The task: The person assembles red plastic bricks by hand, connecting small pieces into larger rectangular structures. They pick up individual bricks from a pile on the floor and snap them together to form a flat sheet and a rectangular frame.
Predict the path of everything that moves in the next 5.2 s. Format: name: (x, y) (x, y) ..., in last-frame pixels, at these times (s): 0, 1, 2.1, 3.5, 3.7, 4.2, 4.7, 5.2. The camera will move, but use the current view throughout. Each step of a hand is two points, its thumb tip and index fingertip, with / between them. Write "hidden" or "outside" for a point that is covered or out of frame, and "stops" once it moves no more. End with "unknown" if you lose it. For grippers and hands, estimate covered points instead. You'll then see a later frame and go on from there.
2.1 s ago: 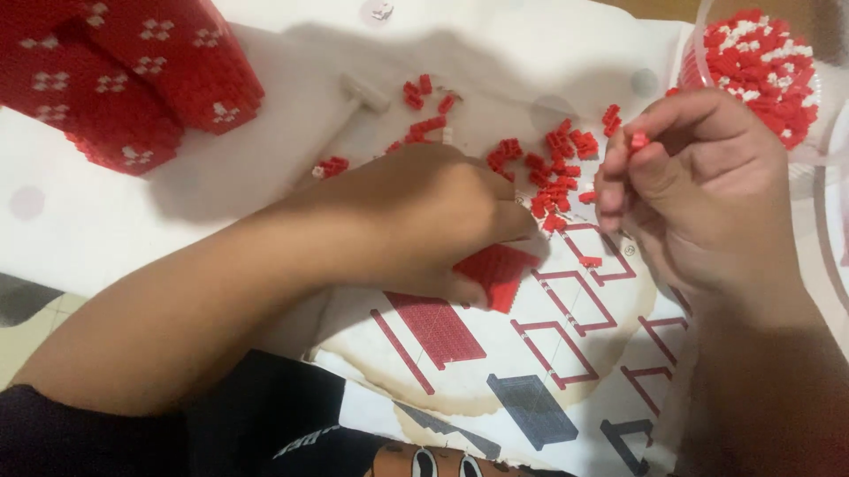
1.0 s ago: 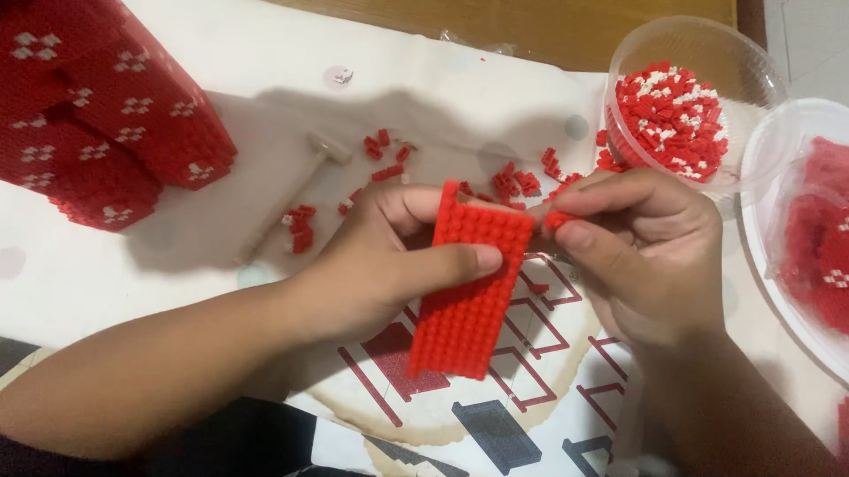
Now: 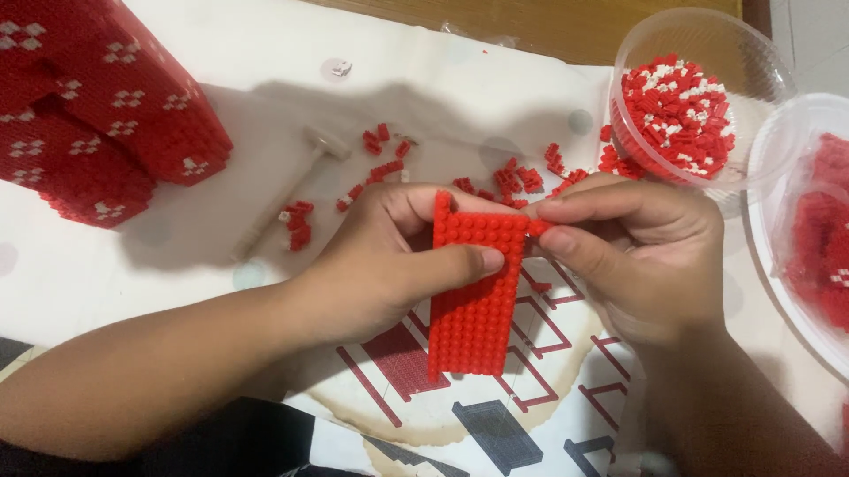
flat red brick sheet: (474, 291) (464, 287) (469, 264) (397, 354) (390, 345) (381, 359) stops
small red brick piece: (539, 228) (525, 237) (523, 247) hidden hidden hidden hidden hidden
left hand: (497, 253)/(513, 230) (498, 248)/(505, 238) (506, 264)/(512, 246) (437, 313)/(416, 291) (416, 288)/(366, 274) (371, 69)/(360, 113) (354, 185)/(362, 198) (358, 179)/(369, 182)
right hand: (545, 241)/(554, 208) (529, 248)/(537, 224) (526, 264)/(544, 250) (581, 158)/(573, 165) (563, 173)/(563, 181) (600, 145)/(595, 157) (588, 150)/(581, 161) (578, 160)/(569, 164)

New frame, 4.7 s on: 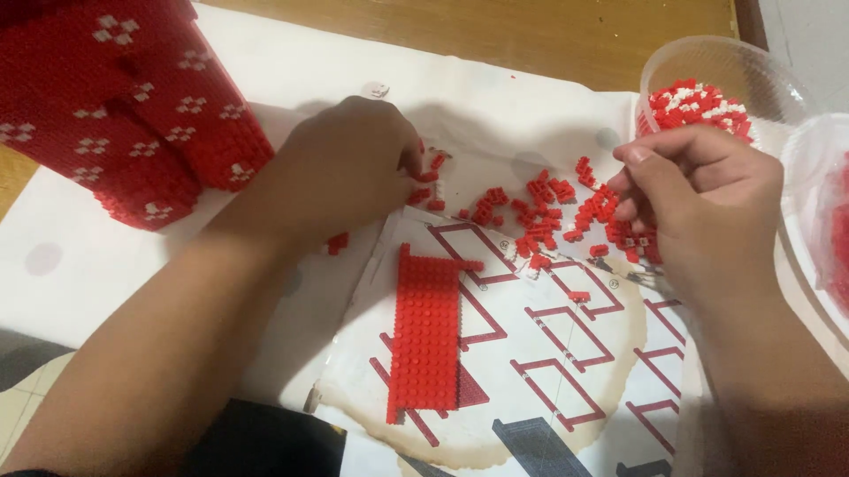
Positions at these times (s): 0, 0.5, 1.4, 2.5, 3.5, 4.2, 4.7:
small red brick: hidden hidden (540, 222) (477, 215) (474, 223) hidden hidden
short red brick strip: hidden hidden hidden (578, 230) (568, 223) (556, 208) (545, 224)
left hand: (398, 185)/(404, 198) (400, 181)/(410, 185) (534, 228)/(549, 221) (475, 238)/(468, 233) (466, 231)/(471, 237) (532, 224)/(549, 180) (537, 230)/(549, 218)
right hand: (630, 148)/(623, 158) (620, 159)/(610, 163) (542, 231)/(542, 221) (585, 249)/(588, 234) (569, 224)/(588, 222) (566, 226)/(562, 210) (541, 235)/(538, 227)

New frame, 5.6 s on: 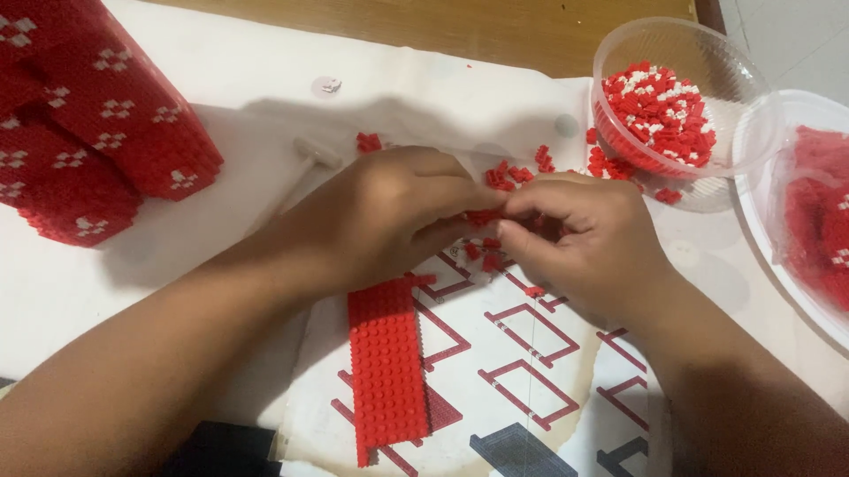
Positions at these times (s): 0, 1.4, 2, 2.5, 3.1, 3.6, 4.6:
left hand: (481, 227)/(504, 202) (485, 206)/(484, 207) (479, 223)/(495, 210) (461, 223)/(488, 211) (474, 221)/(488, 205) (480, 213)/(482, 196) (453, 247)/(471, 235)
right hand: (507, 225)/(503, 225) (497, 217)/(499, 225) (491, 227)/(498, 231) (495, 231)/(497, 238) (501, 221)/(493, 219) (501, 208)/(524, 244) (650, 247)/(640, 234)

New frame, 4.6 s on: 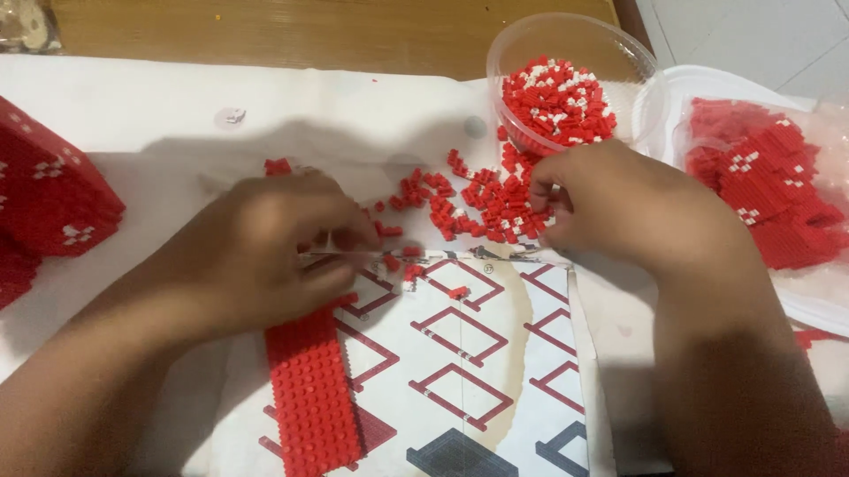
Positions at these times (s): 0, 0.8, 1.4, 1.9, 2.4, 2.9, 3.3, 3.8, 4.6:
flat red brick sheet: (312, 387) (308, 398) (360, 260) (353, 210) (331, 272) (351, 289) (353, 292) (352, 296) (355, 301)
short red brick strip: hidden (468, 199) (529, 89) (514, 102) (404, 214) (421, 223) (424, 223) (418, 223) (416, 224)
left hand: (354, 266)/(369, 251) (318, 405)/(343, 305) (343, 204)/(352, 151) (315, 180)/(311, 113) (314, 189)/(365, 159) (345, 223)/(370, 192) (351, 221)/(368, 183) (351, 223)/(367, 187) (358, 230)/(371, 198)
right hand: (558, 236)/(548, 224) (468, 225)/(468, 204) (534, 101)/(522, 67) (527, 107)/(541, 92) (414, 233)/(422, 198) (433, 247)/(453, 215) (435, 246)/(459, 220) (435, 244)/(454, 222) (429, 242)/(452, 220)

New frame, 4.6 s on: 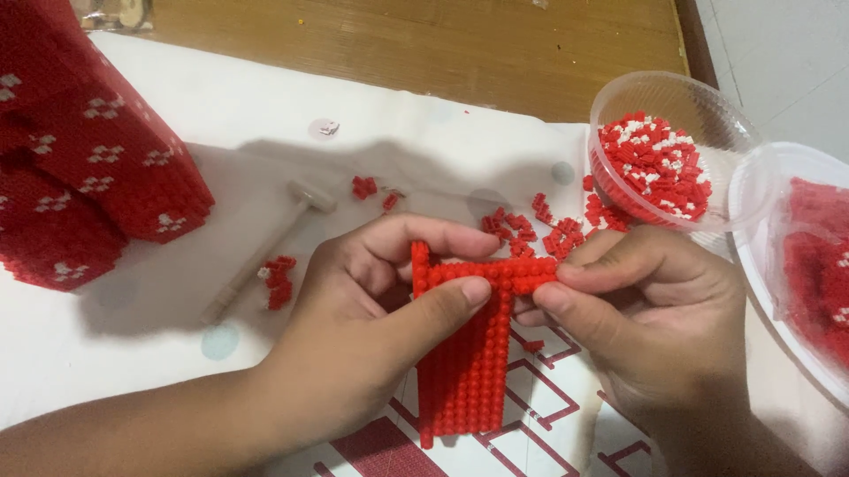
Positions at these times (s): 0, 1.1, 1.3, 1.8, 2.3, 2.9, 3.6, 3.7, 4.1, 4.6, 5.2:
flat red brick sheet: (463, 355) (465, 360) (467, 365) (478, 373) (476, 372) (485, 370) (489, 350) (484, 349) (491, 350) (492, 381) (501, 397)
short red brick strip: (533, 282) (539, 294) (538, 295) (543, 292) (543, 293) (545, 293) (558, 297) (554, 294) (545, 293) (550, 305) (552, 309)
left hand: (482, 283)/(492, 248) (485, 293)/(493, 263) (490, 300)/(490, 268) (487, 290)/(488, 259) (485, 295)/(493, 245) (491, 303)/(486, 267) (496, 317)/(498, 258) (492, 310)/(494, 254) (497, 316)/(499, 247) (503, 326)/(507, 256) (503, 330)/(501, 271)
right hand: (543, 303)/(578, 287) (543, 313)/(584, 307) (546, 310)/(588, 303) (552, 303)/(612, 299) (552, 306)/(610, 299) (551, 301)/(631, 307) (546, 321)/(556, 279) (555, 315)/(561, 285) (546, 308)/(559, 282) (550, 322)/(580, 314) (551, 324)/(582, 318)

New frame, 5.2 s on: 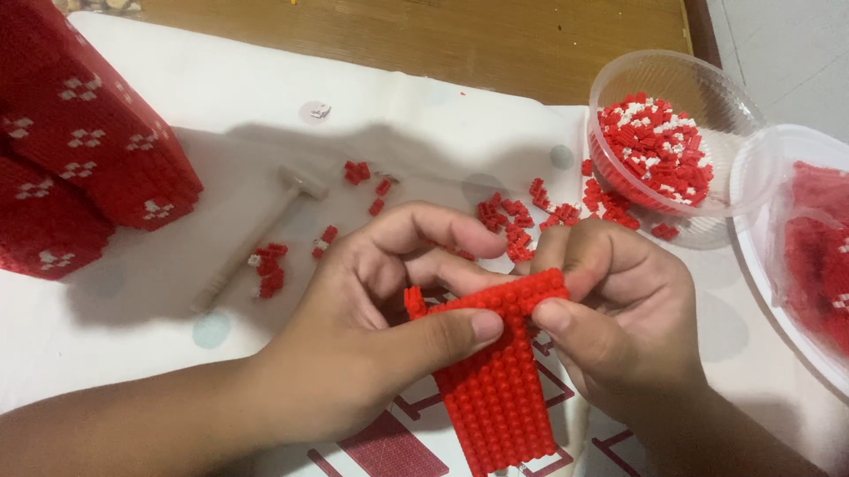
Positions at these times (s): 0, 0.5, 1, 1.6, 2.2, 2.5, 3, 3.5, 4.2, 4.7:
flat red brick sheet: (491, 384) (495, 387) (496, 388) (487, 332) (484, 363) (487, 365) (488, 367) (513, 359) stops
short red brick strip: (544, 295) (545, 295) (544, 293) (535, 277) (525, 296) (525, 302) (518, 292) (528, 290) (523, 291) (521, 290)
left hand: (492, 317)/(492, 256) (491, 319)/(491, 262) (494, 320)/(497, 264) (497, 300)/(505, 275) (493, 294)/(497, 297) (491, 297)/(498, 302) (486, 289)/(509, 280) (501, 305)/(507, 290) (495, 299)/(509, 293) (493, 300)/(507, 296)
right hand: (542, 311)/(575, 305) (539, 309)/(582, 305) (537, 305)/(579, 305) (537, 291)/(548, 277) (520, 308)/(541, 303) (518, 316)/(535, 310) (516, 312)/(525, 296) (519, 308)/(539, 285) (518, 304)/(541, 296) (517, 305)/(541, 299)

